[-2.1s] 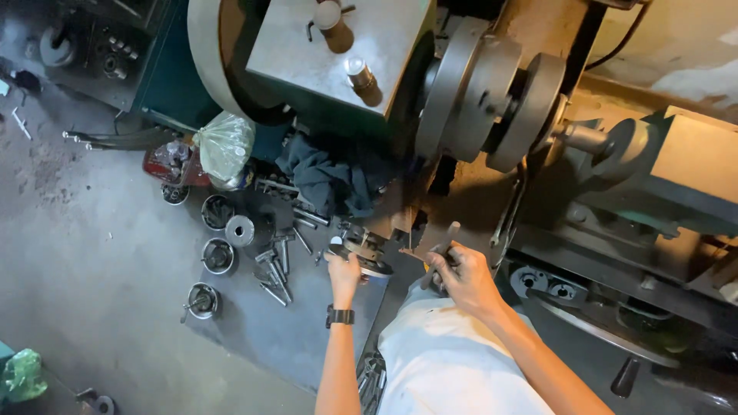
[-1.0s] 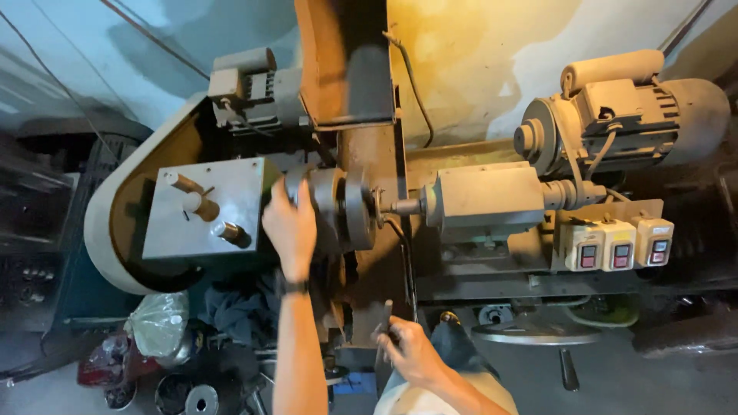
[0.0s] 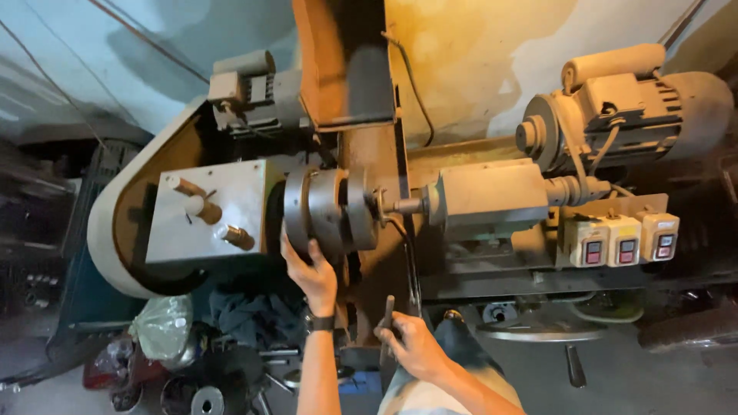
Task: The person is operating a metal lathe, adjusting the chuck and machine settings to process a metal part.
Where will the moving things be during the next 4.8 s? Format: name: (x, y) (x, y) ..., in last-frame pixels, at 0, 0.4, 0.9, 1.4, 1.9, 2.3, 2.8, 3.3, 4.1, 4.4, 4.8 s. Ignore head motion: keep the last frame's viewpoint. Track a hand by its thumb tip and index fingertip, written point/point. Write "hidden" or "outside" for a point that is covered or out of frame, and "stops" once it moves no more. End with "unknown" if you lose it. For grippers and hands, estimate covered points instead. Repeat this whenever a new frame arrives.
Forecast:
T-handle chuck key: (386, 326) (370, 327) (361, 333) (362, 324) (368, 314) (369, 317) (373, 316) (466, 250) (377, 129) (409, 182) (365, 321)
left hand: (313, 242)/(286, 230) (278, 361)/(273, 365) (314, 371)/(297, 378) (287, 295)/(277, 284) (297, 158)/(278, 171) (299, 225)/(277, 215) (309, 170)/(292, 161) (319, 264)/(287, 255) (312, 167)/(302, 182) (312, 168)/(299, 176) (320, 251)/(296, 239)
right hand: (382, 334)/(383, 337) (360, 338)/(374, 346) (348, 344)/(369, 359) (348, 335)/(372, 347) (374, 326)/(377, 317) (367, 328)/(379, 333) (368, 328)/(384, 335) (459, 242)/(452, 252) (369, 138)/(375, 153) (409, 177)/(401, 192) (357, 330)/(372, 340)

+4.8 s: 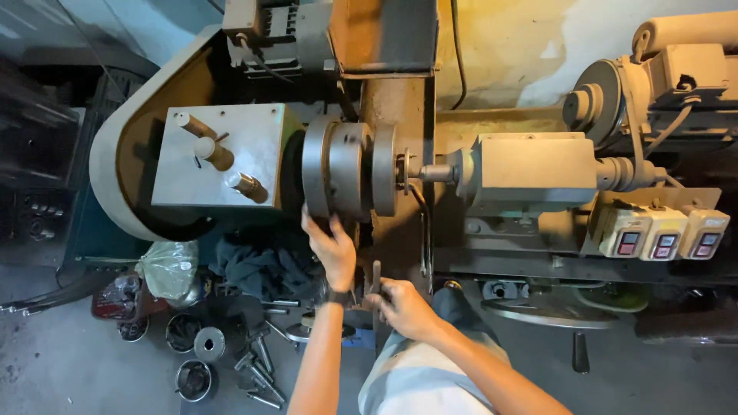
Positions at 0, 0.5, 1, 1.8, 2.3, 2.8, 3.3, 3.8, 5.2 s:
small metal handwheel: (302, 332) (302, 332) (302, 332) (331, 333) (339, 329) stops
left hand: (332, 215)/(307, 201) (331, 125)/(303, 122) (311, 295)/(305, 286) (313, 326)/(296, 333) (319, 230)/(307, 207) (322, 123)/(301, 122) (319, 213)/(291, 198) (334, 206)/(306, 190) (301, 279)/(295, 265)
right hand: (367, 297)/(382, 308) (384, 303)/(388, 310) (372, 298)/(382, 302) (349, 297)/(366, 313) (360, 293)/(360, 294) (382, 298)/(381, 299) (376, 290)/(376, 291) (385, 298)/(382, 296) (366, 304)/(367, 307)

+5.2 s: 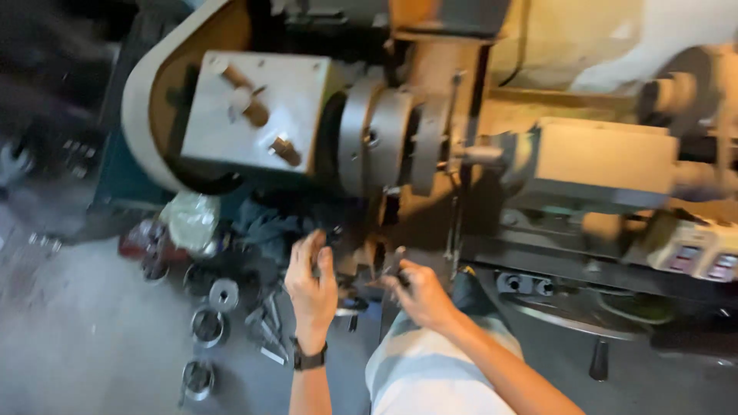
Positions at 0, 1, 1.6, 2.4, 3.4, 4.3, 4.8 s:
T-handle chuck key: (394, 272) (403, 275) (439, 270) (475, 49) (418, 246) (417, 282) (378, 280)
small metal handwheel: (348, 304) (348, 304) (348, 304) (348, 304) (348, 304) (348, 304) (316, 300)
left hand: (327, 250)/(322, 235) (354, 204)/(337, 188) (361, 186)/(334, 169) (375, 88)/(355, 99) (371, 121)/(354, 105) (366, 180)/(343, 158) (299, 296)/(297, 304)
right hand: (388, 283)/(389, 286) (402, 285)/(400, 290) (436, 278)/(428, 276) (467, 46)/(467, 66) (412, 262)/(415, 267) (413, 287)/(411, 290) (366, 288)/(384, 302)

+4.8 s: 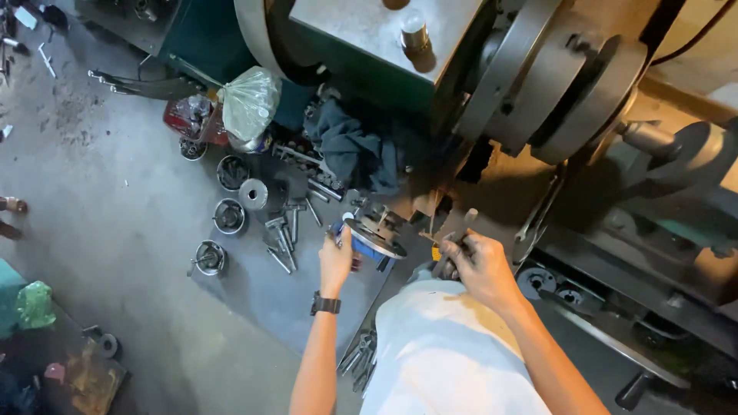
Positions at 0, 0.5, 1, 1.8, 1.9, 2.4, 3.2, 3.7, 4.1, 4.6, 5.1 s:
round lathe chuck: (542, 78) (542, 78) (542, 78) (508, 89) (496, 90) (518, 87) (505, 102) (512, 95) (515, 91) (526, 95) (553, 91)
T-handle chuck key: (454, 242) (457, 243) (461, 238) (492, 250) (490, 248) (507, 246) (707, 13) outside (494, 234) stops
small metal handwheel: (375, 239) (379, 244) (442, 260) stops
left hand: (351, 228)/(343, 235) (369, 234)/(345, 229) (389, 200)/(374, 183) (476, 125)/(463, 93) (450, 166)/(439, 139) (529, 38)/(508, 12) (538, 27)/(502, 37) (545, 20)/(507, 26) (480, 123)/(461, 93) (553, 30)/(520, 0) (413, 197)/(407, 185)
right hand: (438, 245)/(451, 267) (440, 247)/(452, 270) (451, 249)/(453, 252) (486, 258)/(480, 260) (482, 256)/(478, 258) (503, 252)/(497, 253) (704, 6)/(687, 36) outside (483, 239)/(482, 242) (485, 246)/(487, 249) (477, 243)/(484, 258)

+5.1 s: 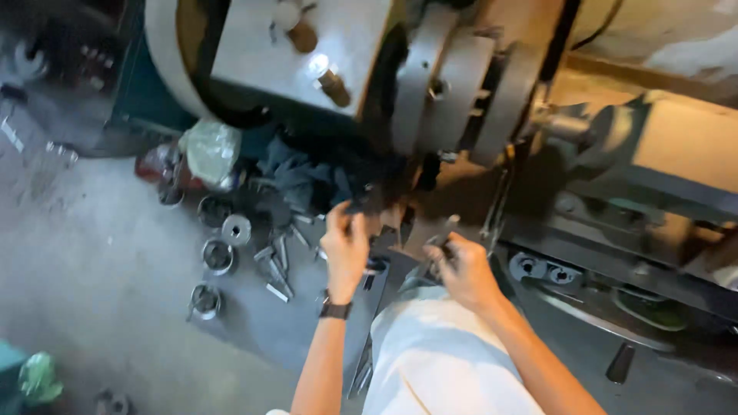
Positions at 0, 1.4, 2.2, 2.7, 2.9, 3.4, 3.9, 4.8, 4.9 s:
round lathe chuck: (461, 92) (436, 96) (443, 105) (439, 94) (449, 97) (449, 97) (449, 97) (435, 92) (426, 96)
T-handle chuck key: (439, 244) (437, 247) (446, 243) (440, 250) (434, 258) (413, 258) (418, 252) (436, 240) (432, 243)
small metal handwheel: (371, 265) (371, 265) (371, 265) (371, 265) (371, 265) (349, 264) (353, 261) (382, 288) (382, 288)
left hand: (358, 218)/(350, 207) (437, 34)/(411, 6) (391, 145)/(363, 115) (406, 134)/(381, 107) (380, 215)/(372, 196) (342, 256)/(315, 257) (337, 249)/(313, 259) (405, 121)/(380, 91) (399, 167)/(380, 141)
right hand: (425, 252)/(435, 264) (428, 258)/(424, 253) (443, 254)/(436, 252) (439, 260)/(431, 258) (431, 266)/(424, 260) (400, 262)/(408, 283) (404, 256)/(413, 279) (434, 253)/(426, 250) (427, 257)/(420, 257)

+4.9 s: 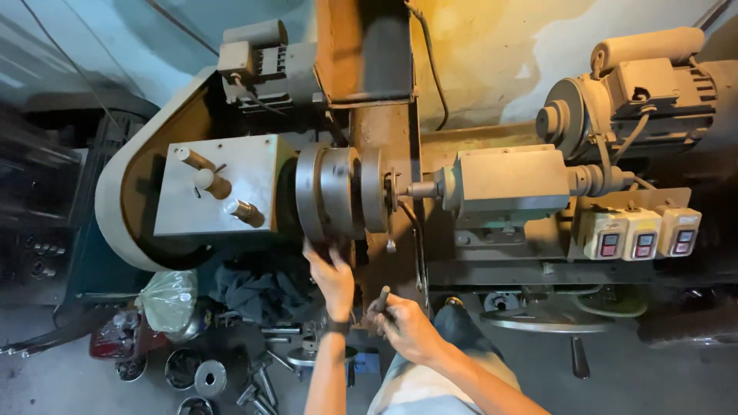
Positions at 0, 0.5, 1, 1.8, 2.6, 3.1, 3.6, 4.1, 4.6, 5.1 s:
T-handle chuck key: (379, 305) (388, 306) (458, 175) (406, 104) (419, 305) hidden hidden hidden hidden hidden
slim metal wrench: hidden hidden hidden hidden hidden hidden hidden (400, 291) (414, 230) (409, 233)
left hand: (335, 251)/(313, 235) (319, 174)/(292, 160) (327, 192)/(302, 173) (326, 154)/(306, 163) (322, 240)/(299, 231) (320, 143)/(308, 151) stops
right hand: (379, 319)/(373, 321) (388, 319)/(382, 323) (460, 152)/(453, 173) (401, 106)/(401, 119) (410, 299)/(407, 301) (411, 265)/(404, 259) (407, 255)/(404, 249) (397, 297)/(394, 284) (405, 207)/(410, 201) (400, 207)/(404, 205)

